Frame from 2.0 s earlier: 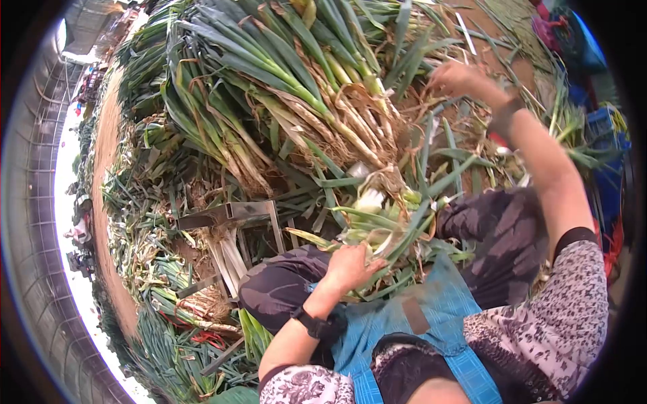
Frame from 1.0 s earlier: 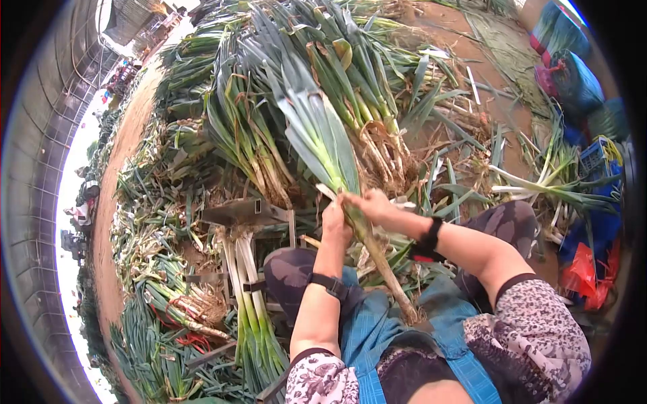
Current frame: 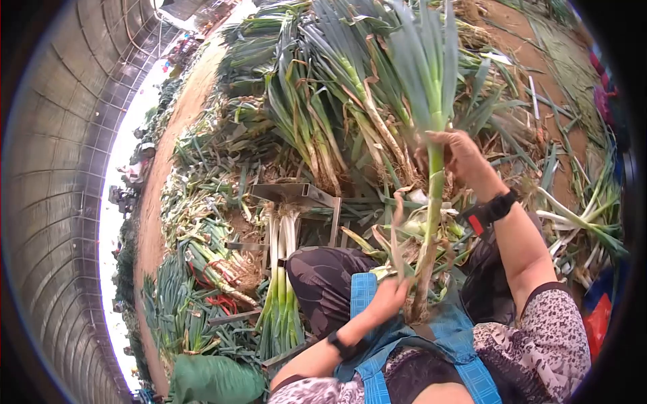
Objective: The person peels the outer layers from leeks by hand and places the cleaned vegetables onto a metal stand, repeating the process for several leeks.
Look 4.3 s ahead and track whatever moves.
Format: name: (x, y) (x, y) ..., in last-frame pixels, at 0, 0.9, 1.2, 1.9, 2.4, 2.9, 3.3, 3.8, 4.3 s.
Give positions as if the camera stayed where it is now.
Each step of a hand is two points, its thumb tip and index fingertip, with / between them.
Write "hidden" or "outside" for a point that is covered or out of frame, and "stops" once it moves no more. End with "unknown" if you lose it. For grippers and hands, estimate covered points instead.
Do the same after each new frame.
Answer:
leek with long white shaft: (436, 172) (436, 180) (445, 180) (459, 176) (486, 177) (497, 192) (509, 196) (509, 195) (503, 193)
left hand: (406, 276)/(402, 282) (434, 171)/(444, 169) (440, 187)/(442, 178) (434, 264)/(432, 254) (448, 251)/(434, 249) (472, 239)/(475, 225) (428, 266)/(427, 268) (416, 282)/(408, 293) (447, 263)/(442, 257)
right hand: (429, 135)/(425, 140) (434, 139)/(436, 143) (445, 131)/(447, 139) (466, 125)/(464, 127) (507, 117)/(504, 121) (522, 121)/(511, 120) (543, 126)/(532, 127) (547, 133)/(539, 131) (534, 154)/(536, 151)

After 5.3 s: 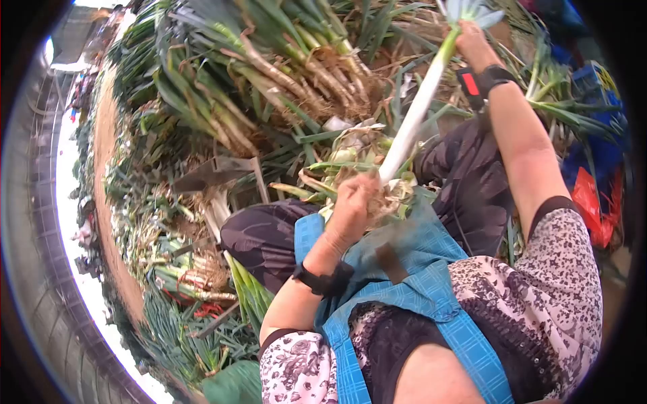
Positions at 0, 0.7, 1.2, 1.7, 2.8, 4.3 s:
leek with long white shaft: (432, 81) (362, 91) (215, 250) (219, 278) (200, 277) hidden
leek with slightly curved shaft: hidden hidden (293, 54) (294, 52) (310, 111) (287, 115)
left hand: (374, 174)/(386, 182) (319, 217)/(251, 184) (157, 277)/(170, 265) (215, 312)/(224, 316) (310, 110)/(315, 111) (262, 94)/(271, 85)
right hand: (449, 31)/(450, 26) (358, 60)/(347, 44) (338, 178)/(319, 162) (337, 97)/(344, 91) (316, 144)/(342, 148) (313, 114)/(321, 122)

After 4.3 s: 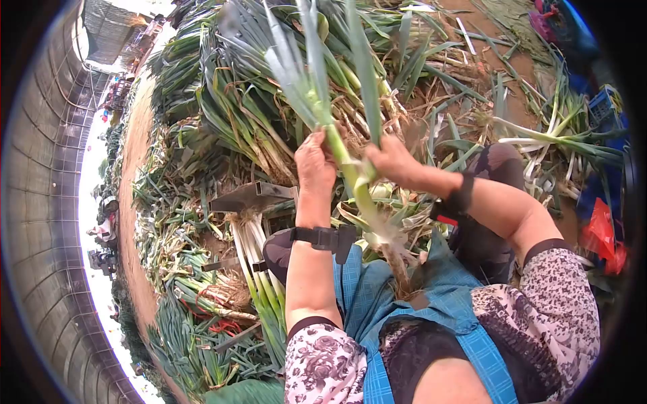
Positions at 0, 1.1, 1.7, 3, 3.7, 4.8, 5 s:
leek with slightly curved shaft: (339, 151) (387, 128) (392, 124) (424, 121) (440, 125) (446, 144) (440, 110)
left hand: (317, 130)/(325, 123) (392, 138)/(400, 133) (401, 136)/(397, 136) (419, 228)/(409, 233) (428, 214)/(427, 211) (379, 274)/(387, 284) (352, 285)/(356, 284)
right hand: (365, 154)/(370, 161) (379, 68)/(369, 78) (396, 55)/(383, 60) (428, 42)/(419, 51) (464, 34)/(436, 58) (472, 60)/(468, 66) (469, 50)/(464, 55)

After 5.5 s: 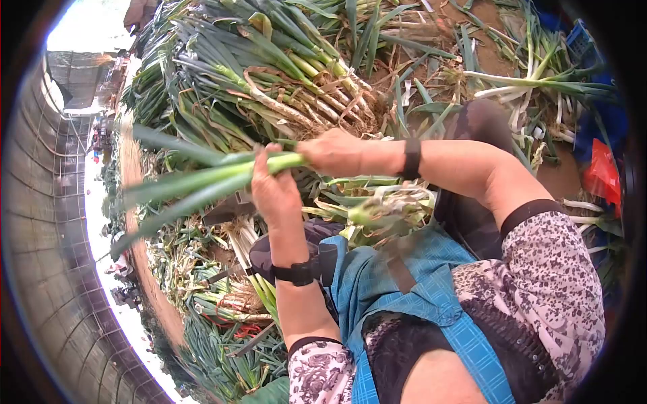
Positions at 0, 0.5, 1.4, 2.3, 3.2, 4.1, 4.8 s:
leek with slightly curved shaft: (278, 163) (230, 254) (247, 281) (247, 281) hidden hidden hidden
thick leek with blue-green leaves: (252, 91) (252, 91) (248, 92) (298, 162) (341, 114) (335, 119) (376, 66)
left hand: (253, 151)/(252, 150) (199, 293)/(200, 287) (206, 282)/(209, 274) (273, 152)/(281, 147) (337, 174)/(349, 176) (330, 130)/(342, 122) (383, 252)/(376, 245)
right hand: (314, 156)/(313, 150) (352, 115)/(339, 102) (298, 127)/(302, 119) (286, 149)/(296, 153) (302, 78)/(304, 81) (304, 80)/(317, 80) outside/(358, 7)

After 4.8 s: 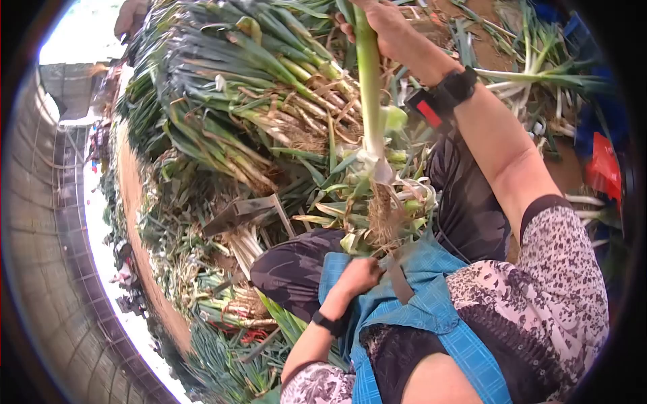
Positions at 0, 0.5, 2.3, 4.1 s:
thick leek with blue-green leaves: (369, 71) (334, 86) (386, 90) (412, 73)
left hand: (382, 261)/(376, 255) (359, 161)/(358, 152) (382, 237)/(380, 231) (324, 175)/(313, 147)
right hand: outside/(347, 10) (314, 60)/(331, 11) (354, 16)/(349, 22) (414, 17)/(411, 19)

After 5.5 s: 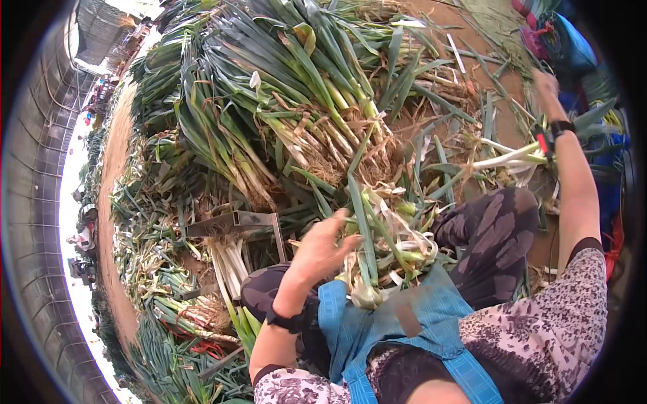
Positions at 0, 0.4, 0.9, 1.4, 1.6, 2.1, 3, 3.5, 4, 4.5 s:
leek with brown-skinned stalk: (330, 106) (332, 106) (323, 146) (332, 190) (328, 203) (363, 165) (348, 162) (351, 161) (346, 163) (355, 157)
left hand: (361, 241)/(347, 215) (370, 226)/(368, 211) (311, 164)/(314, 161) (318, 177)/(323, 174) (315, 187)/(317, 182) (356, 167)/(365, 169) (332, 159)/(345, 159) (354, 183)/(368, 169) (355, 177)/(352, 184) (352, 218)/(348, 215)
right hand: (530, 76)/(533, 78) (355, 144)/(359, 140) (353, 204)/(353, 202) (339, 192)/(347, 199) (368, 235)/(377, 237) (363, 124)/(359, 139) (351, 122)/(345, 121) (358, 123)/(346, 123) (355, 133)/(346, 120) (346, 131)/(346, 117)

